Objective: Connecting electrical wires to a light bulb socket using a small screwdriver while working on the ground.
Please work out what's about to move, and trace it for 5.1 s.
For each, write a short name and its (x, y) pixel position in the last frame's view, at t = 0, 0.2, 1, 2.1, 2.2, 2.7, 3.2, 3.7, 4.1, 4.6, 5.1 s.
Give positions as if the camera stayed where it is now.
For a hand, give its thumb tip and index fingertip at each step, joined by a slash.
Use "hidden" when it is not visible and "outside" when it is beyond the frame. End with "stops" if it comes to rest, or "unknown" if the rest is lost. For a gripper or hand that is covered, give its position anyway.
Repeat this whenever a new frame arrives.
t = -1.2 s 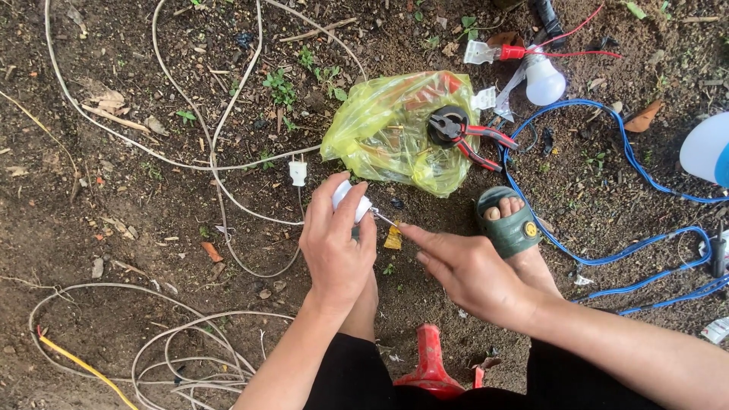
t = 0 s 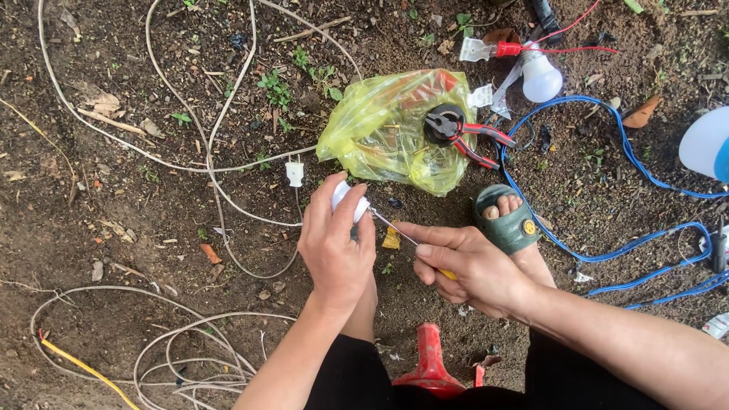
white bulb socket body: (350, 202) (350, 201) (387, 218) (386, 203) (399, 209) (427, 209) (471, 187) (459, 206) (449, 231) (449, 242) (448, 254)
small yellow and red screwdriver: (433, 261) (435, 258) (430, 231) (453, 168) (460, 164) stops
white socket cap: hidden hidden hidden hidden hidden (316, 277) (334, 246) (403, 237) (414, 240) (415, 251) (412, 262)
long grey-white electrical cable: (256, 216) (255, 217) (258, 222) (255, 228) (254, 228) (253, 242) (252, 224) (253, 234) (251, 238) (245, 246) (246, 246)
left hand: (361, 208)/(365, 188) (363, 210)/(366, 189) (381, 224)/(385, 193) (388, 233)/(380, 181) (396, 239)/(390, 182) (408, 247)/(397, 184) (318, 257)/(337, 216) (417, 258)/(414, 219) (437, 253)/(428, 209) (437, 273)/(429, 225) (439, 285)/(438, 240)
right hand: (420, 250)/(395, 225) (421, 247)/(396, 224) (404, 229)/(398, 235) (433, 175)/(432, 154) (427, 175)/(409, 172) (428, 220)/(434, 206) (468, 202)/(482, 193) (452, 230)/(472, 184) (442, 257)/(438, 207) (459, 274)/(441, 223) (464, 279)/(446, 252)

